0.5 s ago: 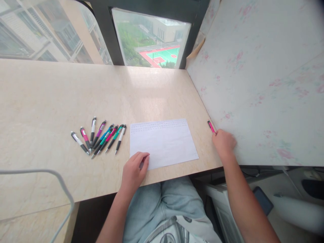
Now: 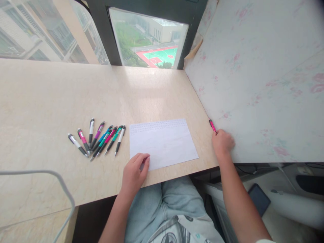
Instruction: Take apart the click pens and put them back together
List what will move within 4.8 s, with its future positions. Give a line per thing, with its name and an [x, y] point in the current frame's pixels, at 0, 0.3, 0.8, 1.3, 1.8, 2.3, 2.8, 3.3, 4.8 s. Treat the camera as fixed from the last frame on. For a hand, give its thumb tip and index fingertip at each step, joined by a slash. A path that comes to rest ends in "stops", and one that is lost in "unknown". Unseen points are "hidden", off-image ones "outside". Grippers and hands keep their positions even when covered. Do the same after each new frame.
white click pen (barrel with black clip): [120, 138] [120, 138] [120, 138] [120, 138] [120, 138] [120, 138] [120, 138] [124, 134] [147, 166]
left hand: [148, 160]/[150, 159] [148, 160]/[150, 159] [148, 160]/[150, 160] [148, 160]/[150, 160] [148, 160]/[150, 160] [139, 158]/[141, 156] [123, 147]/[122, 142] [121, 142]/[120, 140] [157, 164]/[159, 163]
right hand: [215, 133]/[217, 134] [216, 134]/[218, 134] [217, 133]/[219, 133] [217, 133]/[219, 132] [218, 134]/[219, 133] [207, 135]/[207, 136] [175, 152]/[174, 145] [172, 154]/[172, 147] [171, 158]/[172, 172]

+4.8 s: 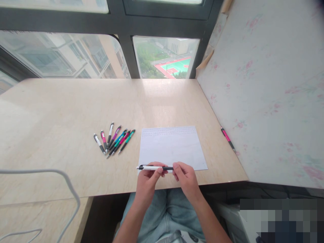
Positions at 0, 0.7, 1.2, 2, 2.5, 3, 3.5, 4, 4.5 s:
white click pen (barrel with black clip): [152, 168] [153, 168] [149, 170] [150, 167] [150, 167] [149, 166] [139, 160] [137, 158] [137, 158]
small silver pen tip cone: hidden hidden hidden hidden hidden [172, 165] [174, 155] [161, 140] [159, 140]
left hand: [162, 168]/[164, 167] [161, 170]/[164, 168] [160, 170]/[161, 168] [159, 167]/[161, 167] [159, 167]/[161, 165] [158, 166]/[159, 164] [149, 159]/[150, 157] stops
right hand: [175, 163]/[176, 178] [175, 170]/[172, 173] [175, 166]/[173, 177] [171, 170]/[170, 168] [172, 166]/[170, 171] [172, 167]/[170, 166] [176, 157]/[174, 158] [163, 140]/[160, 141] [161, 145]/[159, 145]

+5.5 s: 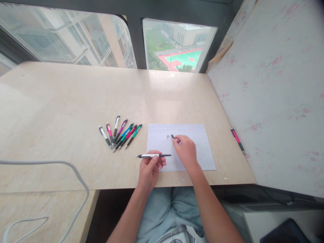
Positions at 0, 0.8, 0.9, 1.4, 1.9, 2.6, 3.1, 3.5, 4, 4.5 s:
white click pen (barrel with black clip): [151, 156] [159, 158] [160, 159] [163, 158] [163, 158] [159, 157] [158, 157] [161, 158] stops
black rubber pen grip: [174, 138] [163, 139] stops
black pen front tube: [167, 155] [172, 161] [173, 164] [179, 163] [179, 160] [174, 158] [174, 159] [175, 160] [176, 159] [178, 158]
left hand: [158, 156]/[160, 154] [165, 161]/[167, 158] [164, 161]/[167, 159] [167, 160]/[169, 159] [166, 159]/[169, 158] [162, 158]/[165, 157] [163, 158]/[166, 156] [166, 159]/[168, 157] stops
right hand: [174, 140]/[174, 141] [175, 161]/[172, 163] [177, 164]/[172, 164] [179, 167]/[175, 165] [182, 164]/[180, 156] [185, 151]/[180, 144] [180, 139]/[176, 138] [179, 156]/[181, 169] [180, 159]/[178, 160] [180, 161]/[178, 156]

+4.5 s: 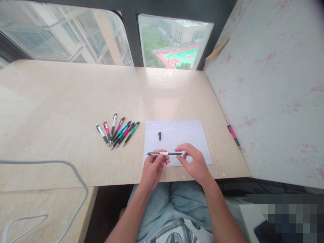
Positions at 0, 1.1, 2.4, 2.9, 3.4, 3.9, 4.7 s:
black pen front tube: [175, 154] [176, 154] [170, 135] [165, 134] stops
small pen spring: hidden hidden hidden hidden hidden [180, 157] [171, 136]
left hand: [163, 154]/[165, 152] [162, 154]/[164, 152] [155, 153]/[158, 151] [156, 153]/[159, 151] [161, 154]/[164, 152] [165, 155]/[167, 153] [161, 154]/[162, 151]
right hand: [177, 157]/[175, 152] [180, 156]/[176, 154] [174, 137]/[172, 137] [167, 138]/[166, 136] [180, 152]/[178, 158] [182, 158]/[180, 159] [173, 136]/[170, 137]

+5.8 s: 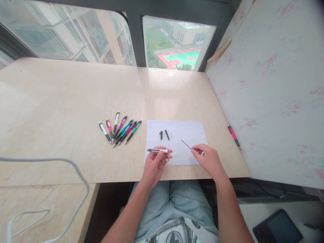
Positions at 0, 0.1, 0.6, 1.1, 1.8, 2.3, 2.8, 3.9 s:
thin pen ink refill: [187, 146] [183, 141] [171, 140] stops
left hand: [164, 151]/[165, 150] [164, 152]/[165, 149] [165, 153]/[166, 152] [172, 156]/[170, 156] [164, 152]/[164, 151] [164, 152]/[165, 152] [170, 155]/[170, 155] [169, 154]/[169, 155]
right hand: [194, 151]/[192, 153] [189, 146]/[187, 148] [178, 147]/[175, 151] [174, 154]/[171, 155] [180, 140]/[177, 140] [180, 139]/[176, 136] [173, 154]/[170, 154] [172, 157]/[170, 158]

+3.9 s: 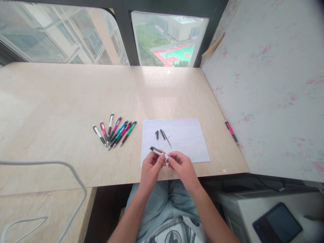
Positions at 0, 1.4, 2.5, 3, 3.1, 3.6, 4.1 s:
white click pen (barrel with black clip): [159, 153] [173, 135] stops
green click pen: [129, 133] [129, 133] [130, 129] [154, 154] [159, 158] [162, 162] [162, 159]
left hand: [164, 155]/[164, 155] [167, 159]/[169, 157] [128, 135]/[128, 134] [158, 157]/[155, 153] [164, 160]/[161, 156] [167, 165]/[165, 160] [167, 159]/[169, 157]
right hand: [168, 158]/[166, 158] [181, 143]/[179, 145] [190, 150]/[188, 153] [194, 149]/[191, 146] [193, 152]/[189, 150] [180, 158]/[179, 171] [179, 153]/[179, 165]

